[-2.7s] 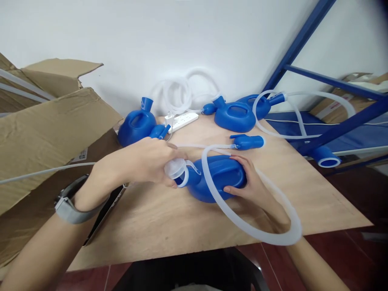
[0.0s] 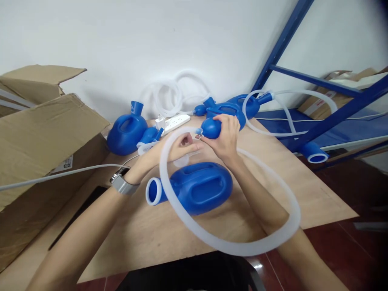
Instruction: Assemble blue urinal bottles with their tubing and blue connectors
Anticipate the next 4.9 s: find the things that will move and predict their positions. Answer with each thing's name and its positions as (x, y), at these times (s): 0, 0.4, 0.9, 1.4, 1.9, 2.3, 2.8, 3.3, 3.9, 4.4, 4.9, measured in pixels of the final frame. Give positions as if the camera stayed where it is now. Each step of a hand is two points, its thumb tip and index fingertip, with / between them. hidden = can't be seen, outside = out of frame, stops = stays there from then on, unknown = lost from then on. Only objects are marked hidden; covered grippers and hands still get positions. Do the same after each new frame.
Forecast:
translucent corrugated tube with cap: (295, 218) (272, 202) (265, 195) (267, 193) (267, 192) (264, 192) (266, 196) (278, 215) (281, 193) (280, 192) (274, 181)
blue connector with handle: (212, 128) (201, 128) (201, 129) (199, 129) (197, 130) (201, 128) (199, 129) (197, 133) (225, 123) (205, 121) (206, 124)
right hand: (199, 132)/(211, 116) (186, 133)/(195, 116) (188, 133)/(196, 119) (188, 134)/(194, 120) (186, 133)/(192, 119) (191, 133)/(196, 119) (186, 136)/(189, 123) (187, 134)/(191, 126) (211, 127)/(215, 116) (225, 102)/(216, 103) (213, 114)/(213, 110)

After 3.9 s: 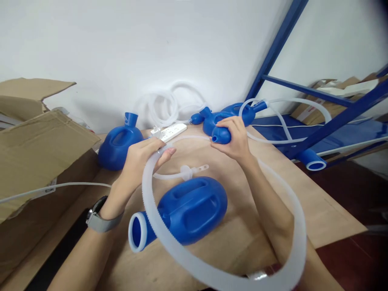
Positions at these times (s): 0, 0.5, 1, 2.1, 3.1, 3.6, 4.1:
translucent corrugated tube with cap: (299, 238) (292, 224) (284, 210) (284, 210) (284, 210) (284, 210) (251, 219)
blue connector with handle: (222, 135) (202, 133) (203, 136) (201, 138) (222, 159) (231, 169) (232, 171)
white plastic ring: hidden (185, 143) (187, 145) (186, 146) (159, 150) (159, 172) hidden
translucent round lid with tab: hidden (180, 144) (177, 148) (178, 157) (187, 160) stops
left hand: (175, 146)/(166, 156) (176, 152)/(178, 137) (187, 158)/(183, 139) (189, 156)/(186, 152) (173, 149)/(152, 160) (167, 171)/(156, 181) (160, 187)/(161, 190)
right hand: (208, 138)/(211, 127) (221, 114)/(212, 114) (209, 126)/(209, 121) (208, 124)/(207, 123) unknown

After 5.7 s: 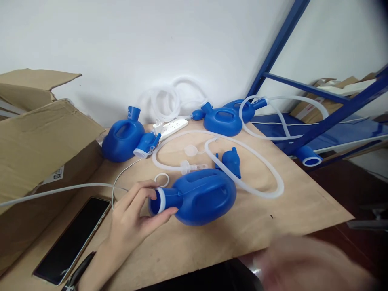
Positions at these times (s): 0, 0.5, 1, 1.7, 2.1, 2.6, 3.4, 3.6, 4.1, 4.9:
white plastic ring: (158, 201) (161, 198) (161, 197) (164, 199) (163, 202) stops
left hand: (173, 203)/(157, 201) (170, 204)/(166, 205) (168, 205)/(165, 210) (169, 205)/(157, 216) (167, 211)/(166, 219) (168, 201)/(164, 217) (169, 201)/(165, 218) (169, 202)/(165, 216) (169, 215)/(169, 218) (167, 224)/(163, 228)

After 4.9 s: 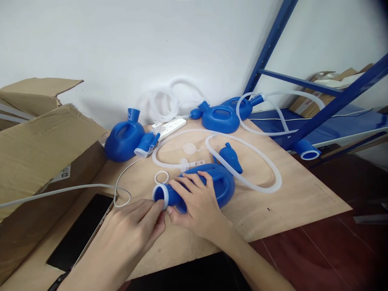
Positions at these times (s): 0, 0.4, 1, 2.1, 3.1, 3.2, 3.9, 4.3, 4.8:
blue urinal bottle: (202, 188) (204, 188) (209, 198) (207, 200) (208, 200) (213, 192) stops
white plastic ring: (161, 196) (162, 196) (162, 196) (163, 194) (153, 200) (144, 201) (158, 189) (172, 180) (172, 181)
left hand: (163, 212)/(161, 218) (159, 207)/(161, 213) (158, 205)/(165, 207) (175, 195)/(162, 208) (166, 198)/(148, 214) (162, 200)/(143, 215) (162, 191)/(160, 200) (171, 187)/(171, 186) (178, 192)/(178, 171)
right hand: (166, 204)/(166, 183) (166, 205)/(166, 183) (166, 203)/(167, 188) (170, 190)/(161, 193) (173, 188)/(166, 187) (180, 181)/(174, 177) (206, 187)/(191, 163) (210, 192)/(200, 172) (208, 192)/(199, 173)

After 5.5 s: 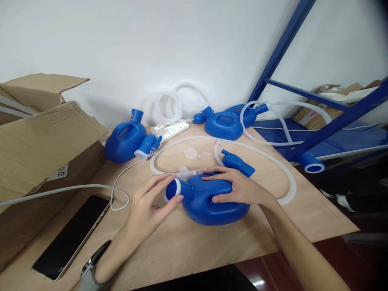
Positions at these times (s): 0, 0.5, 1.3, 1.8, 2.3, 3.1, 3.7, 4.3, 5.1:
blue urinal bottle: (213, 200) (215, 200) (203, 206) (203, 202) (200, 190) (186, 192) stops
blue connector with handle: (238, 163) (238, 163) (238, 163) (238, 163) (238, 163) (242, 154) (198, 147) (189, 167) (186, 147)
white plastic ring: (173, 190) (176, 193) (133, 182) stops
white plastic ring: hidden hidden hidden hidden hidden hidden (140, 161) (158, 171) (157, 150)
left hand: (178, 192)/(178, 176) (184, 189)/(185, 171) (177, 171)/(190, 168) (161, 158)/(168, 160) (164, 180)/(168, 177) unknown
right hand: (210, 202)/(200, 180) (208, 202)/(200, 180) (193, 203)/(186, 182) (195, 198)/(189, 179) (194, 184)/(188, 165) (235, 159)/(242, 145) (197, 148)/(205, 131) (187, 188)/(210, 152) (200, 160)/(186, 129)

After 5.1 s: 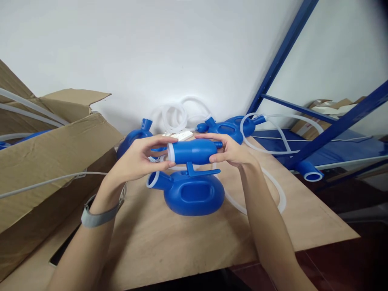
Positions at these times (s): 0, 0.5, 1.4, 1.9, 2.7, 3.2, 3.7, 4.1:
blue urinal bottle: (193, 193) (193, 193) (193, 193) (193, 193) (201, 190) (204, 190) stops
translucent corrugated tube with cap: (283, 198) (283, 198) (283, 198) (283, 198) (283, 198) (283, 198) (283, 198) (280, 185)
blue connector with handle: (195, 152) (199, 154) (199, 153) (203, 153) (232, 164) stops
white plastic ring: (153, 179) (153, 179) (153, 179) (153, 179) (167, 173) stops
white plastic ring: (171, 154) (179, 152) (180, 151) (186, 151) (220, 160) stops
left hand: (176, 164)/(179, 142) (182, 160)/(187, 137) (182, 162)/(184, 140) (189, 167)/(190, 138) (180, 186)/(180, 172) (176, 161)/(177, 160) (186, 169)/(192, 165) (164, 160)/(170, 153)
right hand: (207, 163)/(194, 137) (204, 166)/(193, 141) (201, 166)/(193, 143) (208, 160)/(196, 144) (233, 167)/(228, 153) (191, 193)/(179, 168) (190, 195)/(180, 176) (193, 195)/(182, 176)

